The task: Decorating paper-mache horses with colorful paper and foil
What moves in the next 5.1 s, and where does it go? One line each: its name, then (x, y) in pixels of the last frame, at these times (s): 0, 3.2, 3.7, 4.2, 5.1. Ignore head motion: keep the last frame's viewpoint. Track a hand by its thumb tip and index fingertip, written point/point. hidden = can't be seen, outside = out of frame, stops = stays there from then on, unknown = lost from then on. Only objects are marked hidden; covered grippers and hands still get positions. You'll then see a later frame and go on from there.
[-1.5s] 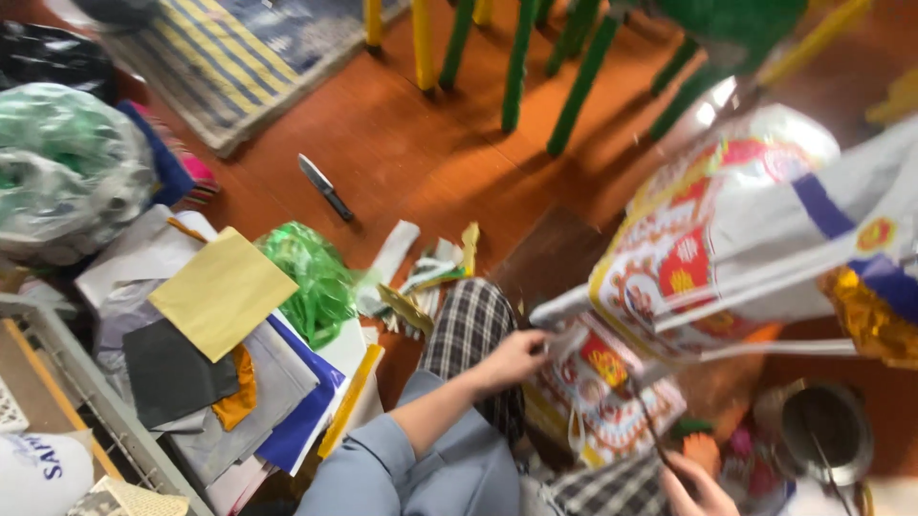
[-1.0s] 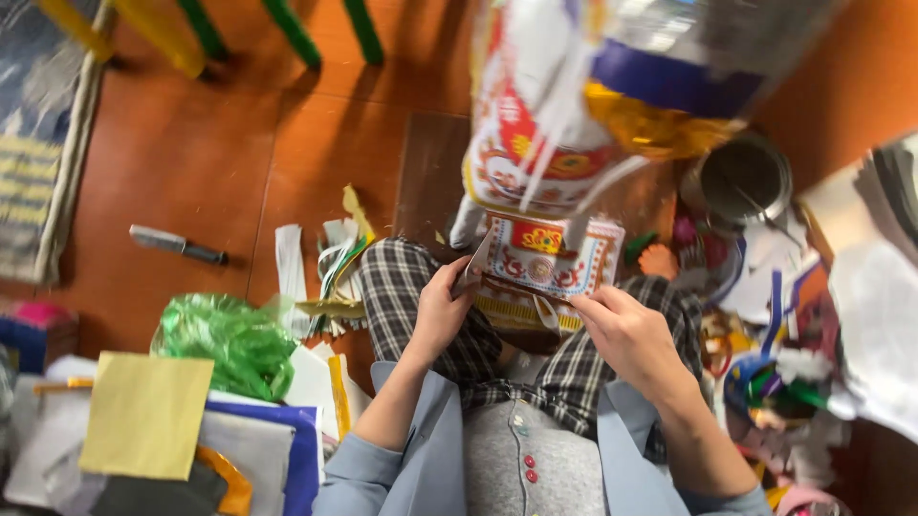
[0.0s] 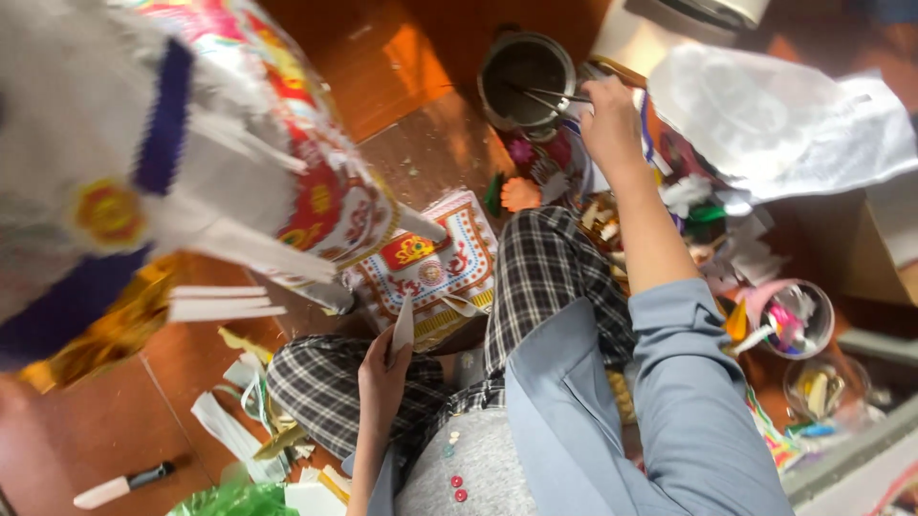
white paper horse ear with gold foil center: (403, 327) hidden hidden (397, 305) (354, 349)

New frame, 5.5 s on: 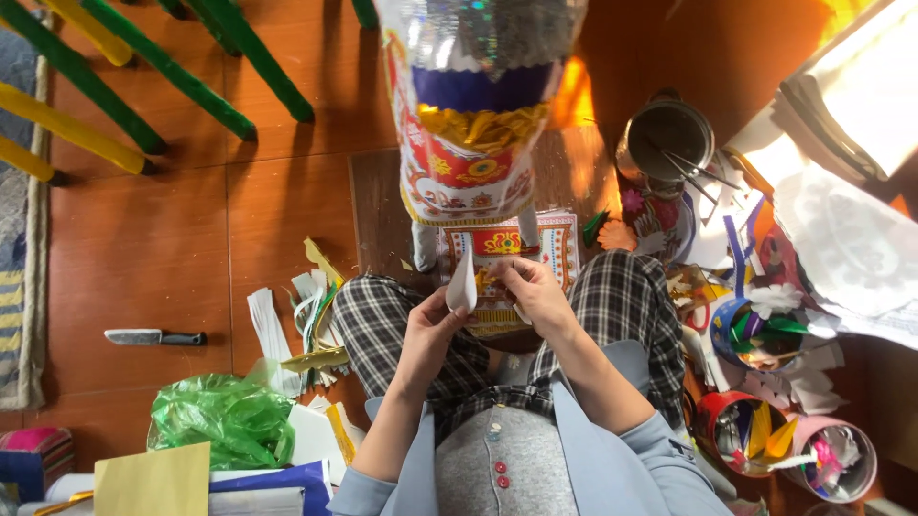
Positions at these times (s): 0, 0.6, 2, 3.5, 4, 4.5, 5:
white paper horse ear with gold foil center: (462, 284) (509, 278) (503, 278) (492, 280) (501, 274) (506, 276) (508, 281)
left hand: (468, 307)/(468, 284) (506, 302)/(510, 285) (502, 300)/(509, 290) (499, 286)/(496, 280) (495, 287)/(499, 285) (496, 284)/(503, 289) (503, 297)/(500, 275)
right hand: (492, 266)/(489, 275) (643, 283)/(646, 280) (600, 222)/(599, 219) (510, 281)/(499, 248) (505, 284)/(521, 231) (506, 284)/(525, 230) (515, 272)/(534, 230)

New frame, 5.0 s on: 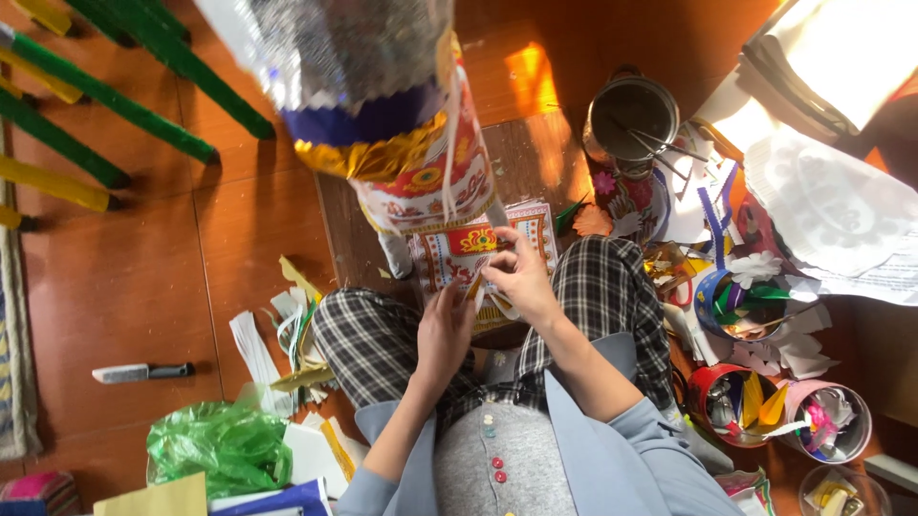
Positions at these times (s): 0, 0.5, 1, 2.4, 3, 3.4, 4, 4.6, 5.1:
thin dark glue stick: (657, 155) (657, 155) (657, 155) (657, 155) (657, 155) (657, 155) (657, 155) (649, 146) (641, 137)
white paper horse ear with gold foil center: (475, 285) (473, 280) (465, 282) (457, 294) (459, 280) (472, 282) (472, 281) (459, 283) (443, 285)
white paper horse ear with gold foil center: hidden hidden hidden (488, 290) (481, 280) (494, 289) (496, 288) (483, 282) (464, 282)
left hand: (471, 302)/(466, 281) (467, 324)/(491, 305) (465, 314)/(482, 307) (461, 326)/(476, 312) (480, 300)/(468, 306) (491, 320)/(487, 314) (492, 320)/(490, 312) (484, 318)/(477, 315) (471, 312)/(461, 319)
right hand: (482, 275)/(496, 231) (532, 203)/(523, 199) (579, 183)/(569, 146) (505, 312)/(497, 308) (492, 286)/(490, 272) (494, 278)/(494, 274) (499, 276)/(497, 274) (544, 238)/(542, 236) (658, 170)/(648, 144)

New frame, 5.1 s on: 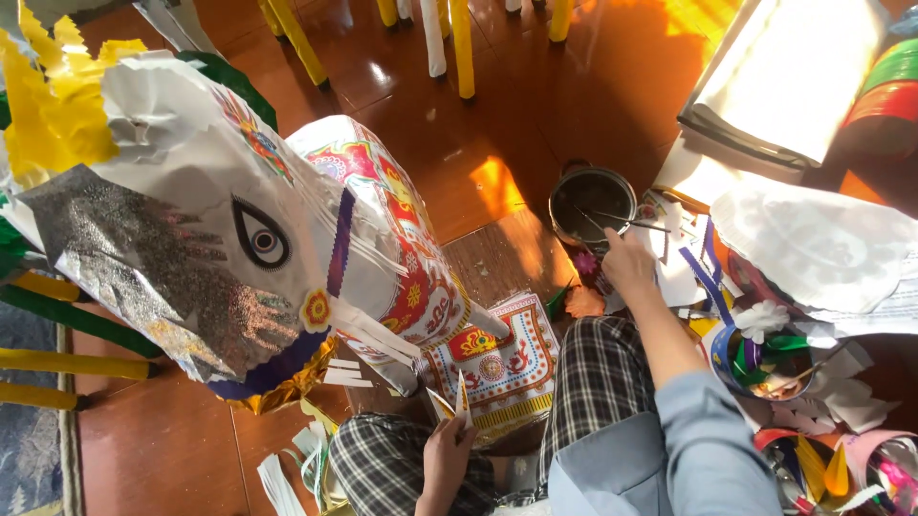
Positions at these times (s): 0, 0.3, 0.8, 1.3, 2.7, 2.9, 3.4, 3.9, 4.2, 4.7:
thin dark glue stick: (600, 226) (587, 247) (579, 255) (559, 281) (421, 454) (441, 451) (460, 433) (500, 302) (423, 240) (410, 250)
white paper horse ear with gold foil center: (442, 406) (445, 403) (448, 414) (433, 411) (362, 427) (360, 427) (378, 398) (423, 388) (459, 411) (455, 404)
white paper horse ear with gold foil center: (462, 398) (466, 395) (464, 402) (447, 417) (382, 428) (384, 430) (407, 400) (444, 388) (481, 410) (476, 401)
left hand: (474, 430)/(466, 438) (479, 428)/(471, 434) (477, 428)/(468, 443) (452, 429)/(459, 426) (384, 454)/(397, 456) (385, 453)/(397, 456) (404, 429)/(409, 432) (446, 414)/(448, 430) (477, 442)/(475, 450) (476, 430)/(470, 441)
right hand: (621, 256)/(608, 232) (604, 271)/(599, 253) (596, 269)/(594, 260) (585, 298)/(578, 287) (509, 424)/(492, 419) (503, 419)/(492, 415) (519, 414)/(512, 416) (539, 312)/(533, 298) (470, 259)/(460, 253) (460, 261)/(451, 268)

